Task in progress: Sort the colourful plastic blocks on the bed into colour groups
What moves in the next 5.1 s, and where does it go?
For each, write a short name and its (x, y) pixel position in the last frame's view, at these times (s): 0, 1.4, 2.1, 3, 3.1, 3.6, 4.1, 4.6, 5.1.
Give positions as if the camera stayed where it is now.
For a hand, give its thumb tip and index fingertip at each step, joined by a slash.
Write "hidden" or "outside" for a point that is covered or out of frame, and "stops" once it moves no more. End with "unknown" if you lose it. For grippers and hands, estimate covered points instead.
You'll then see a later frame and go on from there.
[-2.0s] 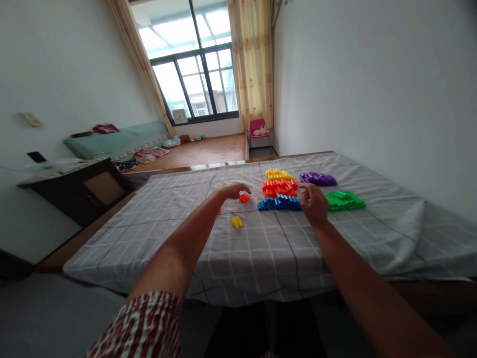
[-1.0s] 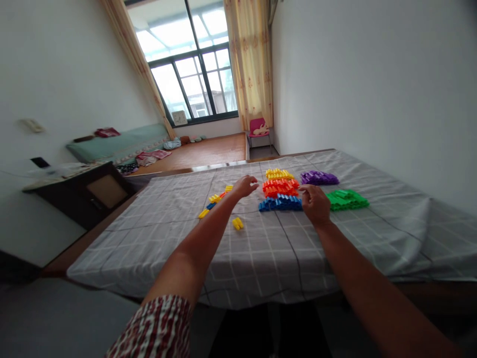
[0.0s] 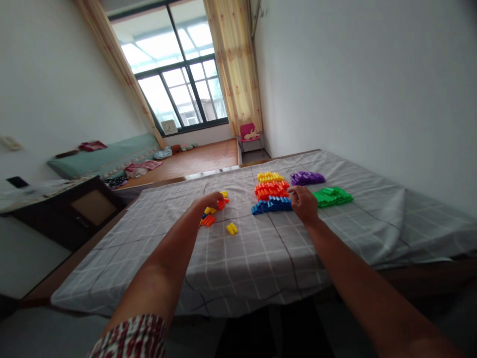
orange plastic block: (221, 204) (271, 182) hidden hidden hidden hidden hidden hidden hidden
orange plastic block: (209, 221) (209, 221) (209, 221) (209, 221) (210, 220) (215, 220) (240, 194) (261, 184) hidden
left hand: (217, 207)/(223, 202) (272, 183)/(271, 179) (269, 178)/(267, 180) (207, 221)/(216, 212) (211, 220)/(216, 212) (212, 214)/(223, 211) (239, 201)/(241, 194) (262, 188)/(261, 181) (213, 198)/(215, 196)

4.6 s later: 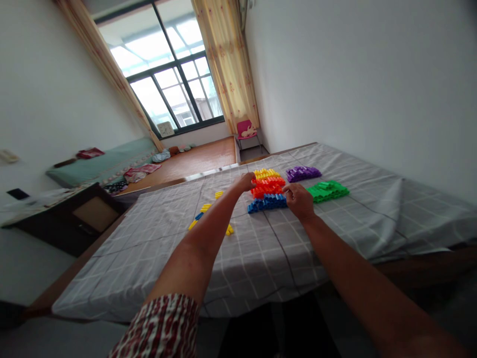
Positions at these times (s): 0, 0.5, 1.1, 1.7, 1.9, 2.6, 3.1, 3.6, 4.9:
yellow plastic block: (208, 207) (208, 207) (207, 208) (219, 208) (221, 204) (256, 171) hidden hidden hidden
left hand: (257, 186)/(256, 179) (209, 199)/(211, 196) (210, 211)/(213, 203) (224, 206)/(223, 201) (224, 207)/(224, 201) (258, 175)/(259, 170) (221, 183)/(224, 183) (218, 201)/(220, 195) (236, 179)/(236, 177)

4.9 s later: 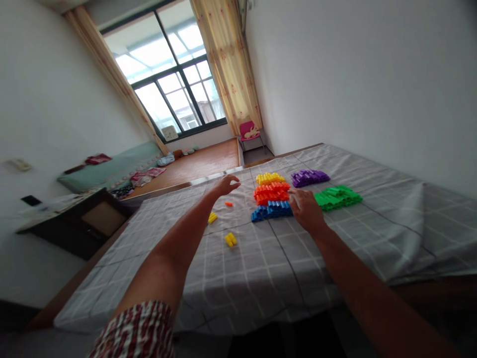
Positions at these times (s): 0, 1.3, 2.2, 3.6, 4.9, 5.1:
yellow plastic block: (212, 217) (225, 190) (263, 171) hidden hidden hidden
yellow plastic block: (231, 240) (231, 240) (231, 240) (233, 228) hidden hidden
left hand: (240, 185)/(239, 182) (229, 194)/(230, 188) (261, 176)/(263, 170) (230, 236)/(236, 223) (244, 185)/(244, 180) (212, 214)/(214, 211)
right hand: (291, 199)/(286, 193) (284, 203)/(284, 198) (283, 204)/(284, 198) (292, 202)/(291, 203) stops

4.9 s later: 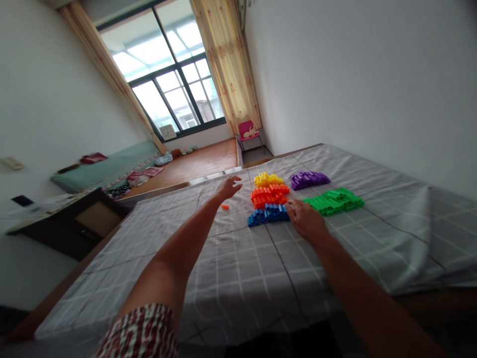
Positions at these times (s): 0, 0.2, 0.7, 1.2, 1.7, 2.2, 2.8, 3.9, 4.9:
small orange plastic block: (225, 207) (225, 207) (225, 207) (225, 207) (225, 207) (225, 207) (227, 209) (270, 200) hidden
yellow plastic block: (190, 239) (190, 239) (195, 241) (228, 198) (260, 173) hidden hidden hidden hidden
left hand: (241, 187)/(241, 182) (208, 217)/(210, 214) (197, 247)/(197, 239) (226, 203)/(228, 197) (259, 176)/(260, 171) (246, 178)/(247, 177) (228, 209)/(232, 207) (270, 202)/(269, 201) (279, 209)/(274, 204)
right hand: (288, 206)/(288, 205) (289, 205)/(288, 206) (292, 205)/(293, 211) (290, 206)/(290, 210) (288, 205)/(286, 204) (288, 207)/(287, 203) (297, 199)/(291, 198) stops

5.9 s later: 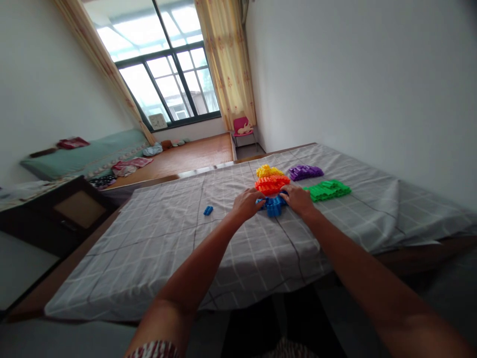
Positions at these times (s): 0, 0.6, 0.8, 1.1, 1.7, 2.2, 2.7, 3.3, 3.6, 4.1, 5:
pile of blue plastic blocks: (273, 204) (274, 204) (276, 205) (277, 206) (279, 204) (276, 203) (282, 204) stops
left hand: (264, 201)/(265, 199) (258, 209)/(264, 196) (261, 211)/(267, 199) (263, 214)/(268, 201) (265, 209)/(271, 201) (266, 210)/(272, 201) (265, 209)/(272, 202) (265, 209)/(271, 202) (266, 210)/(272, 203) (263, 209)/(269, 205) (209, 215)/(214, 208)
right hand: (282, 193)/(282, 191) (288, 202)/(286, 200) (292, 199)/(289, 196) (294, 197)/(289, 196) (278, 214)/(284, 206) (280, 195)/(283, 193) (273, 216)/(275, 210) (281, 197)/(281, 192) (285, 197)/(286, 193) (292, 212)/(293, 196) (310, 206)/(307, 201)

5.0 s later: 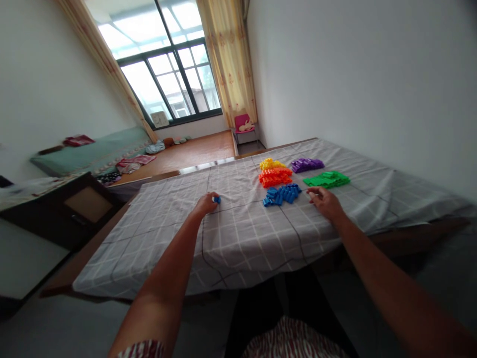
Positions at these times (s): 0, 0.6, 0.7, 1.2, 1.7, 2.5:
blue plastic block: (217, 200) (283, 191) hidden hidden hidden hidden
left hand: (216, 205)/(219, 198) (283, 190)/(285, 189) (280, 187)/(280, 185) (237, 201)/(238, 197) stops

